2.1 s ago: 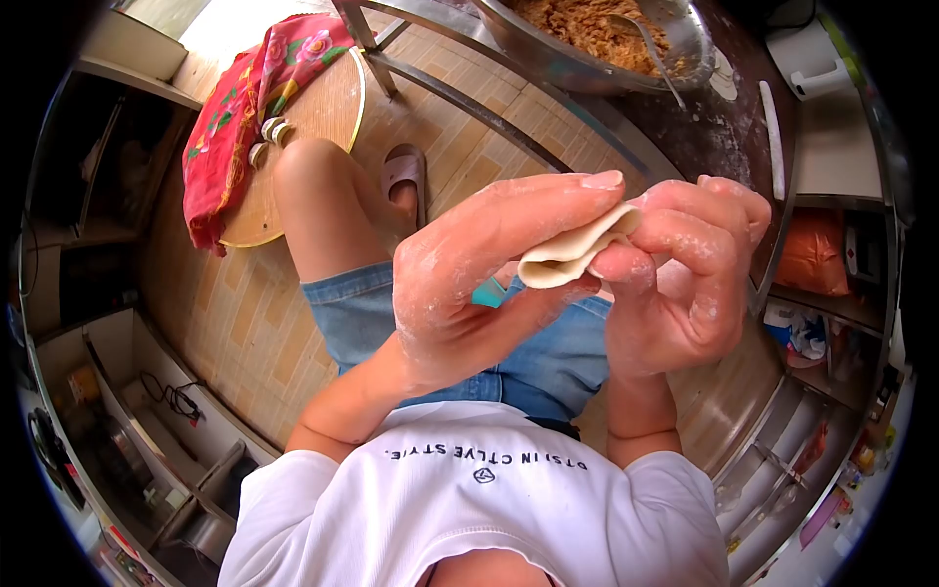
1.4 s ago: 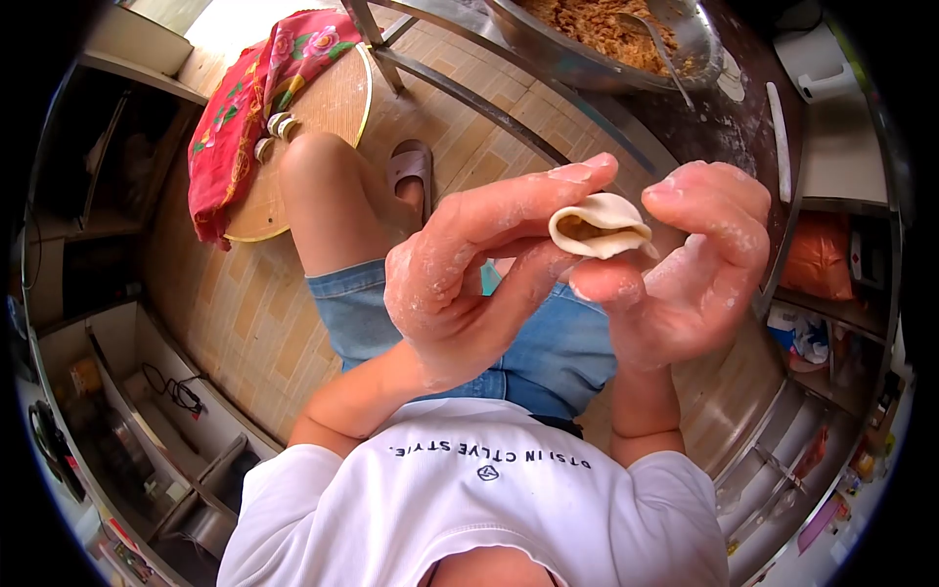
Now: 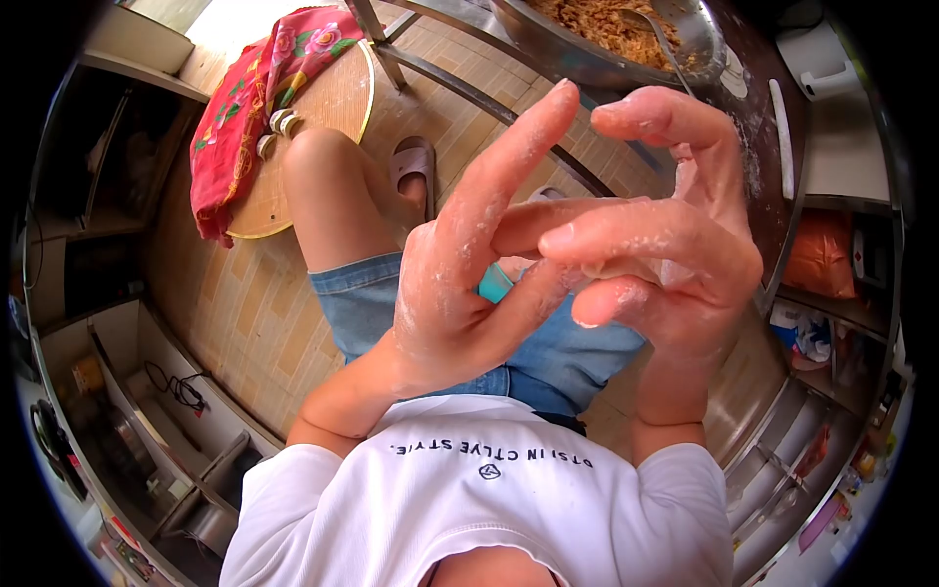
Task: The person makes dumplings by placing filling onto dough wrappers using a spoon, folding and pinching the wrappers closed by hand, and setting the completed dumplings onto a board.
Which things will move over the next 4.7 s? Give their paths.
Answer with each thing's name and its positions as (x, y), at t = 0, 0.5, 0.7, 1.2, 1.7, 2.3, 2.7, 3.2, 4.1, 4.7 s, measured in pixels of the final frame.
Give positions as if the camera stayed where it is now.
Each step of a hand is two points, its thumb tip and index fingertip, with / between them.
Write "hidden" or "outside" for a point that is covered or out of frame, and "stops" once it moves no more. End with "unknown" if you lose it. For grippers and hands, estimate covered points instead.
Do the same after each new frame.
white crescent dumpling: (616, 267) (560, 234) (587, 215) (596, 251) (619, 259) (605, 269) (579, 303) (590, 334) (582, 282) (569, 245)
left hand: (593, 267)/(530, 95) (585, 276)/(592, 173) (522, 207)/(601, 163) (553, 223)/(614, 188) (569, 246)/(617, 185) (475, 158)/(623, 210) (464, 166)/(627, 263) (508, 193)/(592, 329) (477, 199)/(615, 231) (492, 198)/(602, 193)
right hand: (569, 327)/(581, 217) (565, 316)/(577, 193) (597, 258)/(595, 168) (614, 299)/(604, 197) (674, 297)/(646, 216) (636, 318)/(640, 242) (591, 361)/(588, 286) (579, 386)/(569, 367) (561, 285)/(551, 242) (580, 213)/(572, 181)

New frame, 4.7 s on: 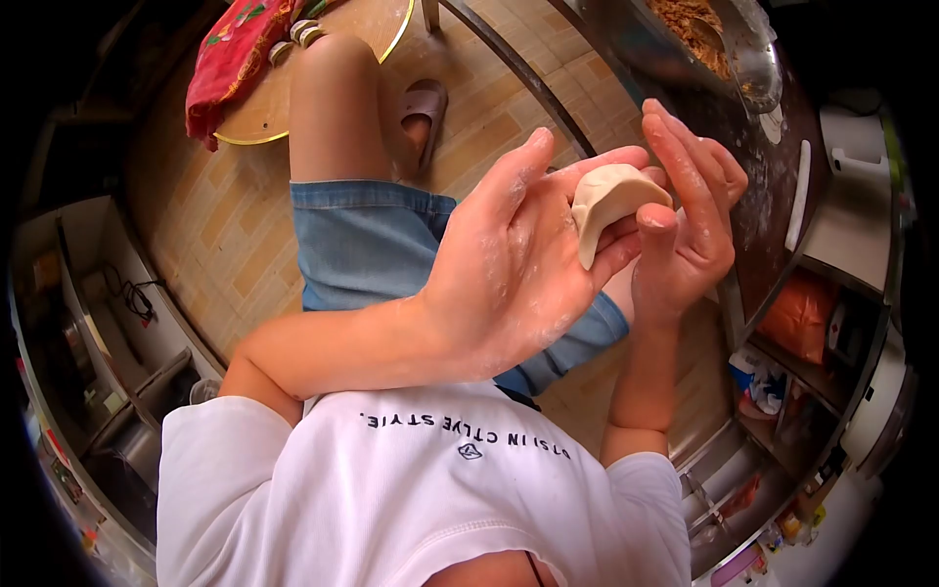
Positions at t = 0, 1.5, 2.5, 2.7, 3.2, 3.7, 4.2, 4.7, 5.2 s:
white crescent dumpling: (613, 203) (625, 253) (609, 188) (610, 186) (624, 194) (580, 224) (560, 221) (496, 85) outside
left hand: (545, 127)/(658, 162) (546, 85)/(673, 228) (531, 110)/(650, 153) (543, 119)/(654, 148) (560, 101)/(672, 173) (543, 75)/(665, 216) (496, 69)/(619, 199) outside/(515, 16) outside
right hand: (636, 172)/(632, 140) (599, 297)/(593, 232) (633, 153)/(618, 124) (650, 168)/(631, 136) (650, 204)/(647, 133) (593, 253)/(590, 213) (557, 272)/(530, 238) (581, 258)/(495, 26) (791, 95)/(792, 60)

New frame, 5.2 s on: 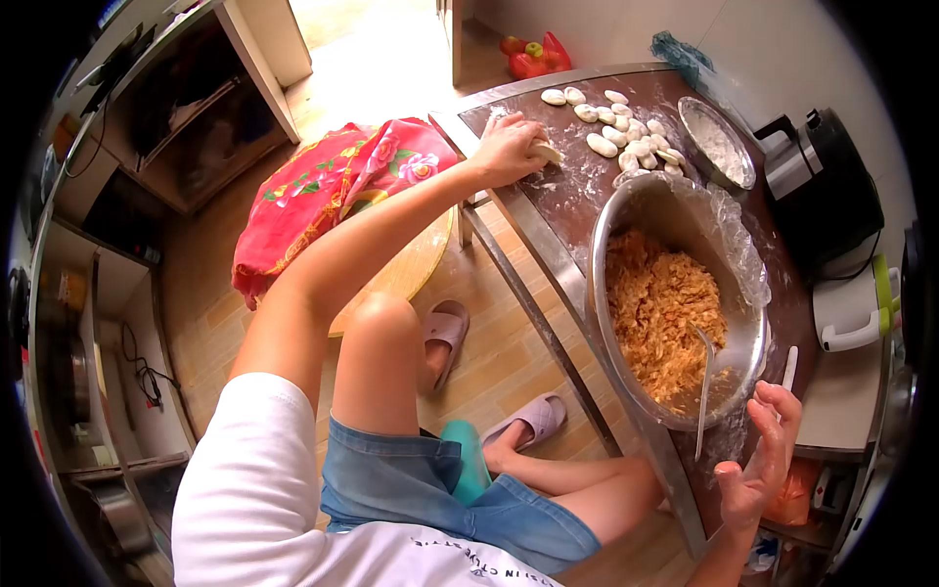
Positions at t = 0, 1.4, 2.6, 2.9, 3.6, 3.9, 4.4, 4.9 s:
white crescent dumpling: (544, 151) (332, 253) stops
white dumpling wrapper: hidden hidden (750, 329) (750, 327) (597, 534) (561, 556) (573, 520) (520, 479)
left hand: (542, 160)/(543, 136) (333, 256)/(330, 249) (560, 477)/(569, 469) (556, 480)/(564, 473) (589, 511)/(625, 518) (577, 506)/(618, 507) (537, 475)/(588, 501) (533, 459)/(552, 454)
right hand: (715, 476)/(751, 406) (499, 472)/(509, 454) (761, 316)/(764, 322) (752, 318)/(760, 319) (589, 567)/(585, 573) outside (574, 560)/(562, 568) (683, 459)/(700, 418)

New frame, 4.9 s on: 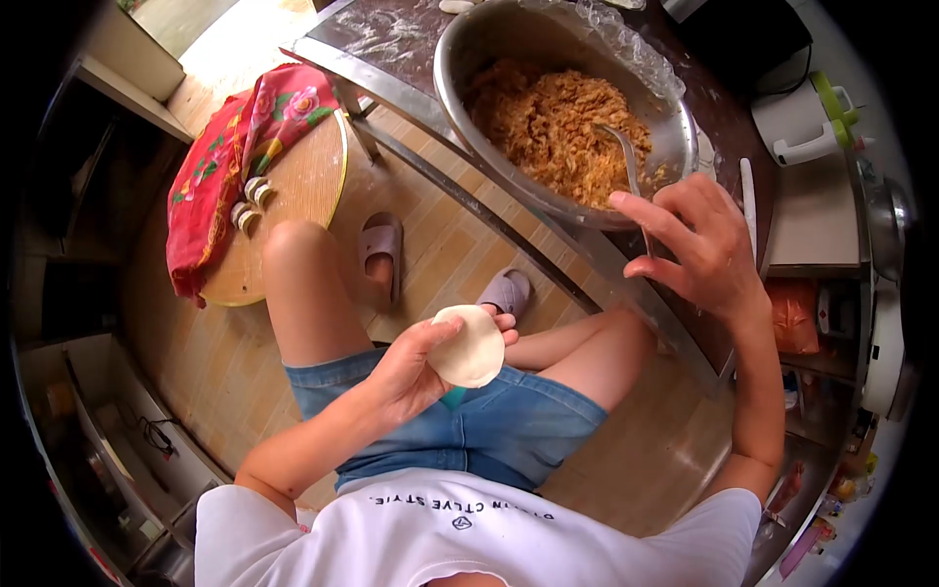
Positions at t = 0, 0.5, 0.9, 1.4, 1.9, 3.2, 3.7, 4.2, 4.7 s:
white dumpling wrapper: (467, 346) (479, 311) (476, 284) (497, 264) (492, 286) (468, 266) (479, 251) (505, 303) (491, 357)
metal spoon: (632, 173) (584, 164) (621, 157) (625, 191) (592, 268) (594, 150) (601, 171) (604, 358) (571, 390)
left hand: (463, 316)/(491, 309) (466, 272)/(499, 286) (451, 245)/(495, 253) (434, 216)/(514, 220) (443, 260)/(502, 244) (434, 230)/(476, 236) (441, 208)/(486, 213) (439, 254)/(520, 263) (429, 304)/(517, 323)
right hand: (634, 264)/(631, 206) (599, 149)/(587, 140) (673, 114)/(634, 132) (719, 284)/(670, 224) (681, 373)/(641, 307) (630, 157)/(615, 145) (658, 160)/(632, 172) (609, 448)/(606, 429) (592, 420)/(568, 453)

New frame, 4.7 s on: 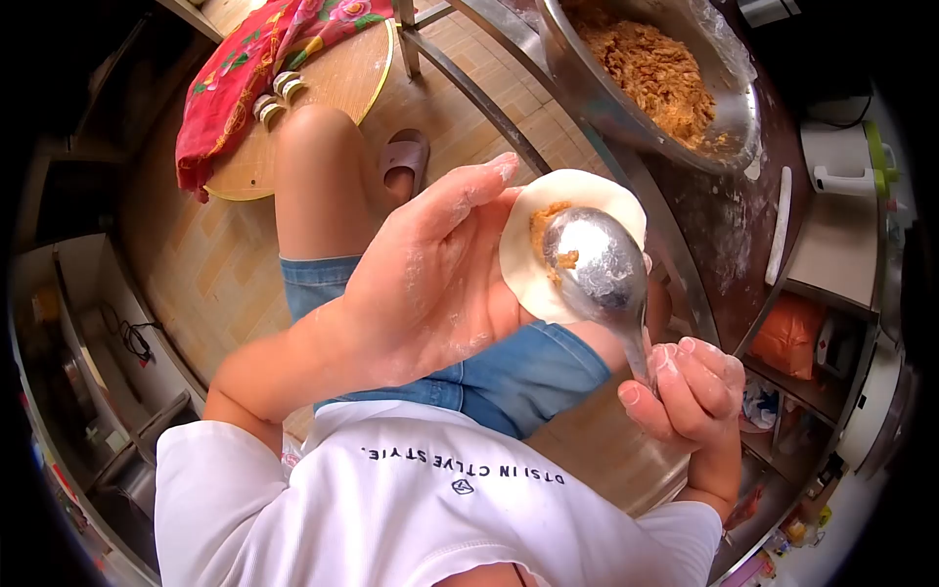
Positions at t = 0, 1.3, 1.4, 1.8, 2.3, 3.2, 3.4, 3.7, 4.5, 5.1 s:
white dumpling wrapper: (565, 244) (548, 245) (539, 233) (563, 244) (598, 327) (609, 375) (616, 366) (618, 331) (622, 359) (633, 357)
metal spoon: (624, 316) (707, 226) (770, 155) (701, 142) stops
left hand: (513, 159)/(601, 211) (490, 159)/(584, 198) (482, 157)/(570, 190) (478, 160)/(589, 198) (580, 405)/(609, 274) (608, 405)/(645, 303) (600, 389)/(635, 301) (580, 346)/(615, 297) (597, 368)/(612, 357) (598, 359)/(630, 353)
right hand: (640, 354)/(619, 384) (796, 345)/(762, 274) (809, 264)/(802, 224) (658, 317)/(720, 231) (598, 376)/(639, 361) (608, 402)/(661, 401) (613, 397)/(680, 397) (613, 436)/(716, 307) (624, 361)/(669, 352) (639, 363)/(680, 355)

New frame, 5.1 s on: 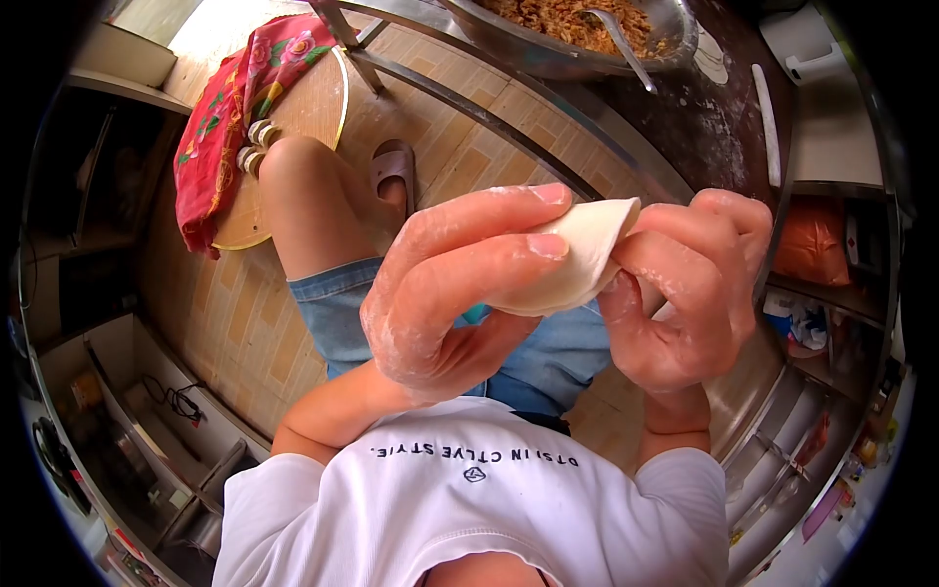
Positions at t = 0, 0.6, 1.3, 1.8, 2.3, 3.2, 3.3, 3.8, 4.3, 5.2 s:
white dumpling wrapper: (580, 255) (568, 245) (557, 263) (542, 272) (514, 242) (533, 290) (535, 282) (549, 284) (547, 301) (549, 294)
left hand: (558, 276)/(548, 238) (539, 277)/(547, 203) (532, 291)/(547, 212) (521, 312)/(518, 196) (539, 291)/(522, 156) (555, 320)/(537, 174) (548, 313)/(500, 151) (536, 298)/(556, 209) (560, 354)/(523, 141) (531, 309)/(569, 225)
right hand: (592, 262)/(635, 239) (589, 267)/(629, 237) (542, 331)/(622, 220) (545, 329)/(613, 248) (509, 311)/(608, 235) (526, 335)/(591, 262) (536, 334)/(591, 260) (498, 378)/(588, 263) (513, 395)/(577, 286) (541, 406)/(505, 227)

